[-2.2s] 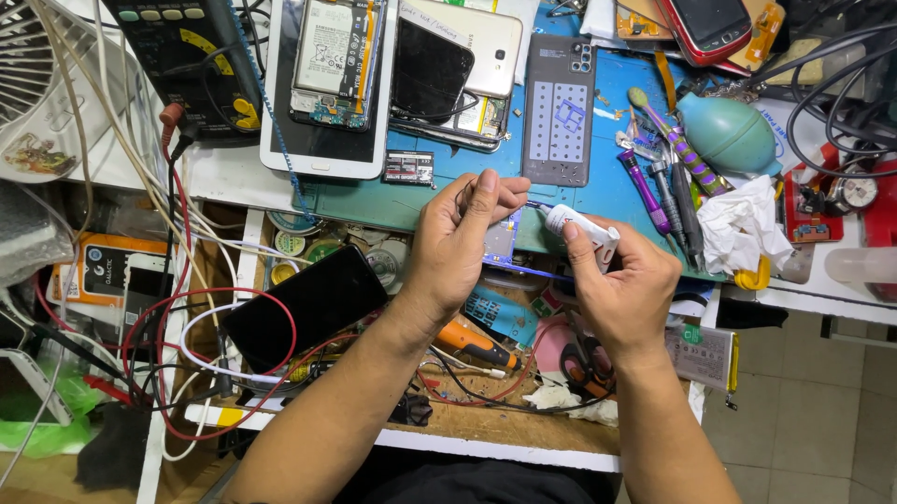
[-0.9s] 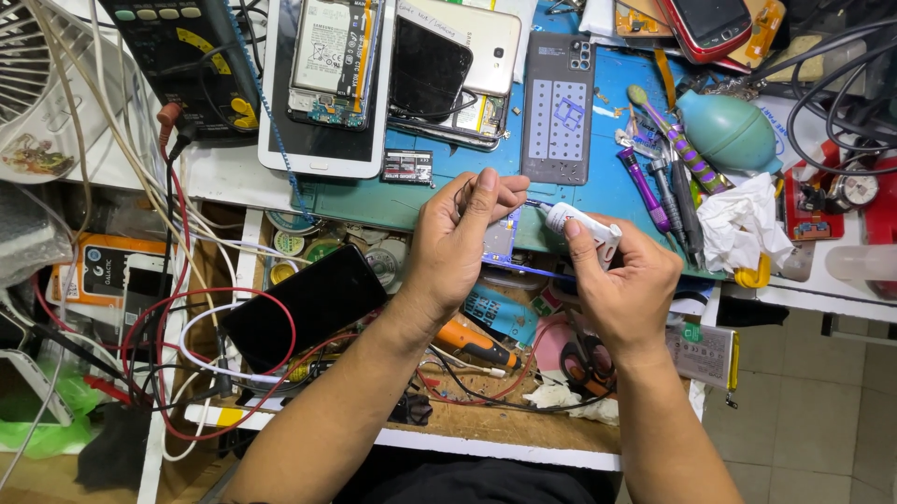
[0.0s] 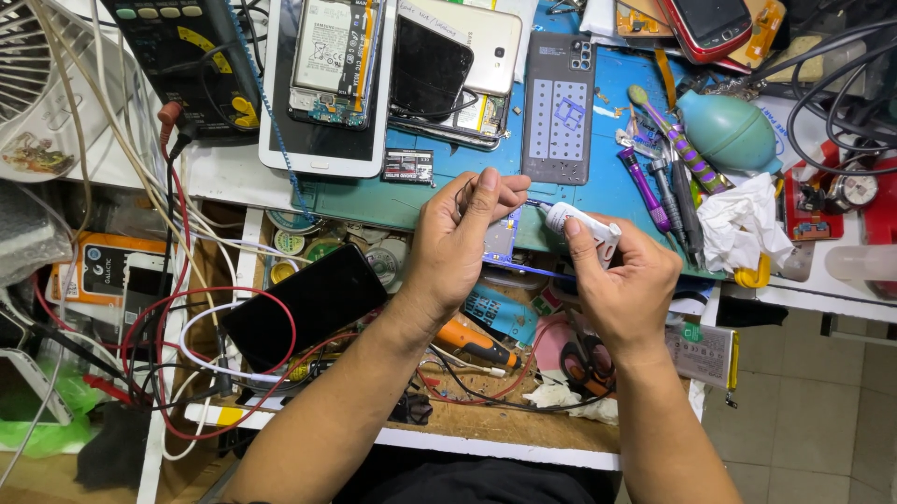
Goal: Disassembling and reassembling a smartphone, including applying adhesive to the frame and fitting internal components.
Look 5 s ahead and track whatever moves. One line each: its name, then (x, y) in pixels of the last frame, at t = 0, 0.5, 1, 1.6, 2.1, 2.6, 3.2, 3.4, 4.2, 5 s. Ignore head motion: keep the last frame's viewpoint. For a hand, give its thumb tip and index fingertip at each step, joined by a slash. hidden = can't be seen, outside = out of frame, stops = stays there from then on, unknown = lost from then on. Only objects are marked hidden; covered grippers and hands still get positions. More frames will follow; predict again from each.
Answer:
white glue tube: (586, 230) (587, 230) (599, 243) (550, 266) (522, 258) (502, 238) (505, 240) (511, 246) (595, 315) (584, 339)
left hand: (491, 172)/(514, 207) (490, 170)/(514, 206) (489, 171)/(513, 206) (545, 216)/(570, 244) (515, 206)/(540, 237) (476, 179)/(512, 214) (482, 184)/(516, 216) (487, 192)/(522, 225) (598, 334)/(574, 349) (624, 416)/(590, 388)
right hand: (574, 216)/(577, 215) (573, 214)/(576, 214) (585, 235)/(585, 231) (540, 258)/(549, 238) (565, 275)/(529, 257) (564, 254)/(543, 216) (562, 256)/(542, 227) (597, 253)/(582, 229) (584, 340)/(602, 311) (637, 317)/(634, 311)

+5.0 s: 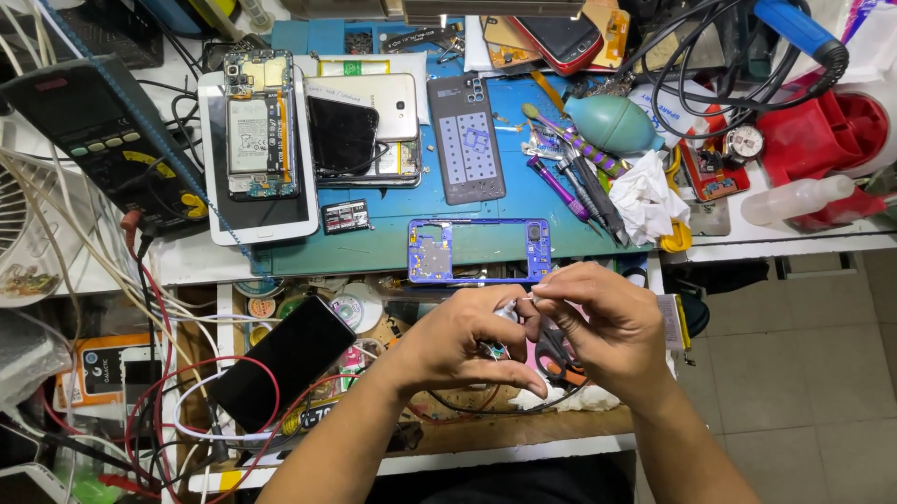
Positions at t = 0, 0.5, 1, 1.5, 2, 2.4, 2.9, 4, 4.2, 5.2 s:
white glue tube: (502, 329) (502, 328) (509, 340) (512, 341) (513, 342) (511, 360) (542, 338) (527, 354) stops
left hand: (546, 388)/(517, 372) (549, 383)/(518, 366) (544, 399)/(514, 372) (520, 431)/(510, 388) (520, 433)/(508, 393) (524, 443)/(502, 394) (454, 270)/(503, 282) (445, 234)/(428, 196) (442, 232)/(426, 194) (463, 240)/(435, 196)
right hand: (541, 300)/(536, 295) (533, 301)/(529, 302) (549, 318)/(535, 327) (538, 327)/(522, 327) (538, 340)/(523, 322) (523, 338)/(552, 356) (538, 337)/(543, 306) (538, 230)/(542, 212) (492, 227)/(489, 220) (501, 232)/(493, 228)

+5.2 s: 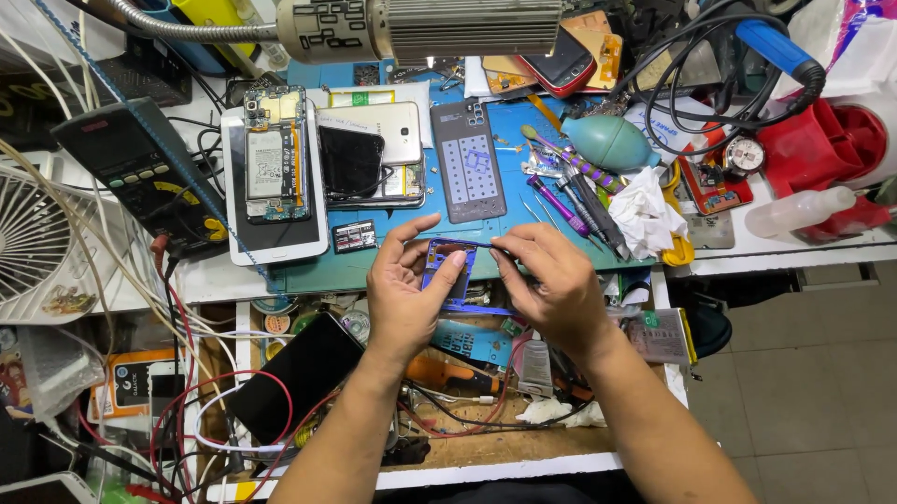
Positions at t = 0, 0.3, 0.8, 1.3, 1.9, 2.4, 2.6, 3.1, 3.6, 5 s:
blue phone midframe: (479, 277) (480, 278) (476, 275) (470, 271) (471, 271) (490, 281) (482, 285) (519, 218) (526, 209) (527, 188)
opened smartphone with exposed battery: (276, 154) (276, 154) (276, 154) (276, 154) (276, 154) (276, 154) (276, 154) (276, 142) (274, 150) (432, 231)
left hand: (461, 256)/(434, 215) (463, 258)/(435, 215) (455, 251)/(430, 214) (448, 247)/(427, 218) (448, 246)/(426, 218) (445, 246)/(415, 201) (443, 251)/(408, 195) (301, 161)/(211, 121) (311, 168)/(191, 109) (393, 243)/(418, 199)
right hand: (496, 248)/(488, 244) (496, 248)/(489, 249) (497, 245)/(492, 240) (503, 252)/(476, 246) (506, 254)/(473, 250) (576, 224)/(523, 217) (552, 233)/(464, 277) (589, 216)/(503, 218) (603, 211)/(514, 211) (506, 255)/(588, 186)

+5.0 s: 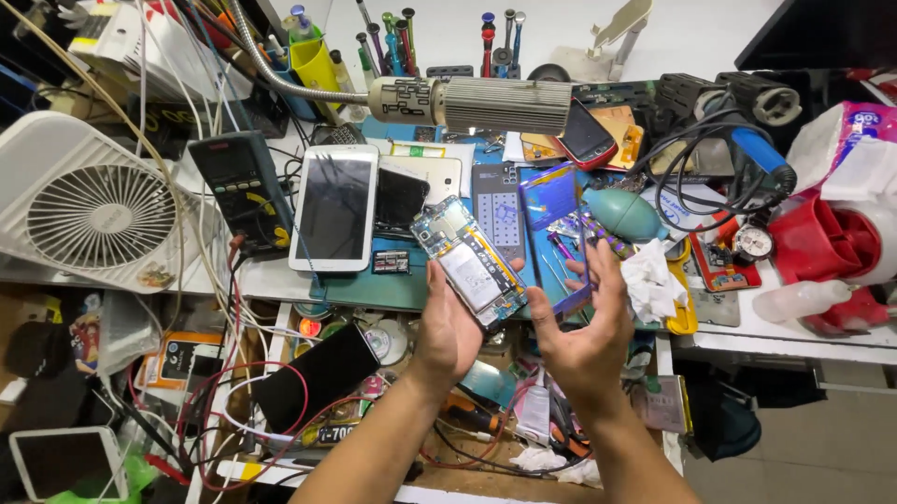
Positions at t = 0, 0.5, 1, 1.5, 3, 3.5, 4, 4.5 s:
blue phone midframe: (558, 238) (489, 261) (494, 262) (465, 248) (551, 343) (526, 346) (541, 336) (475, 273)
opened smartphone with exposed battery: (469, 263) (495, 269) (500, 271) (470, 256) (548, 353) (527, 357) (542, 345) (473, 278)
left hand: (435, 264)/(462, 232) (435, 270)/(491, 233) (470, 269)/(497, 242) (437, 253)/(461, 231) (497, 277)/(535, 267) (481, 272)/(542, 266) (505, 302)/(570, 312) (489, 285)/(468, 254)
right hand: (530, 292)/(610, 243) (481, 311)/(541, 253) (477, 314)/(545, 247) (528, 287)/(529, 274) (593, 266)/(583, 323) (558, 272)/(530, 307) (578, 279)/(597, 239) (507, 302)/(513, 284)

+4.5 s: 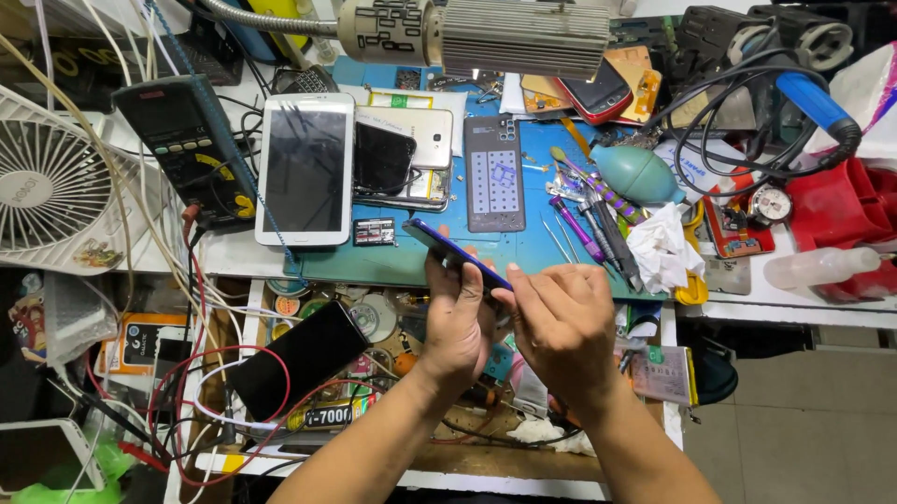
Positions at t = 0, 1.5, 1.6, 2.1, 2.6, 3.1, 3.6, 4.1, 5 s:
blue phone midframe: (460, 256) (464, 264) (466, 262) (439, 269) (452, 261) (448, 267) (499, 295) (521, 300) (433, 260)
opened smartphone with exposed battery: (457, 259) (463, 264) (464, 262) (446, 276) (449, 262) (445, 269) (497, 299) (516, 308) (430, 263)
left hand: (475, 268)/(449, 233) (481, 273)/(446, 238) (483, 277)/(454, 240) (444, 259)/(438, 199) (442, 263)/(454, 250) (471, 277)/(461, 275) (531, 306)/(507, 278) (556, 336)/(531, 292) (443, 265)/(430, 236)
right hand: (498, 290)/(504, 269) (505, 291)/(511, 258) (508, 293)/(511, 266) (530, 293)/(520, 253) (485, 320)/(482, 302) (489, 324)/(485, 327) (527, 284)/(513, 283) (567, 275)/(548, 289) (495, 309)/(469, 304)

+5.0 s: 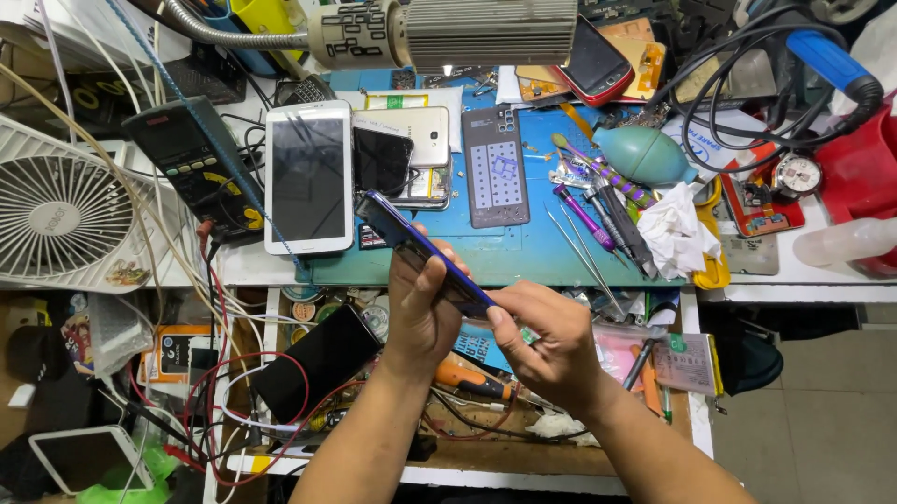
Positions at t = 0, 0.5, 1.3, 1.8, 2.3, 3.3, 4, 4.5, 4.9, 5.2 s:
blue phone midframe: (428, 256) (434, 258) (436, 251) (457, 226) (471, 237) (470, 238) (469, 238) (470, 237) (426, 301) (429, 299)
opened smartphone with exposed battery: (425, 259) (440, 261) (441, 251) (457, 226) (471, 237) (470, 238) (469, 238) (470, 237) (435, 302) (437, 302)
left hand: (440, 260)/(426, 231) (431, 302)/(435, 198) (408, 258)/(437, 218) (448, 249)/(421, 209) (437, 246)/(434, 206) (429, 241)/(440, 209) (429, 241)/(440, 209) (435, 246)/(441, 213) (371, 383)/(385, 215) (394, 351)/(405, 230)
right hand: (490, 302)/(464, 298) (519, 270)/(501, 296) (518, 274)/(512, 270) (515, 275)/(512, 261) (501, 278)/(516, 213) (497, 282)/(515, 213) (497, 283)/(515, 216) (497, 281)/(509, 236) (482, 332)/(457, 330) (479, 331)/(471, 322)

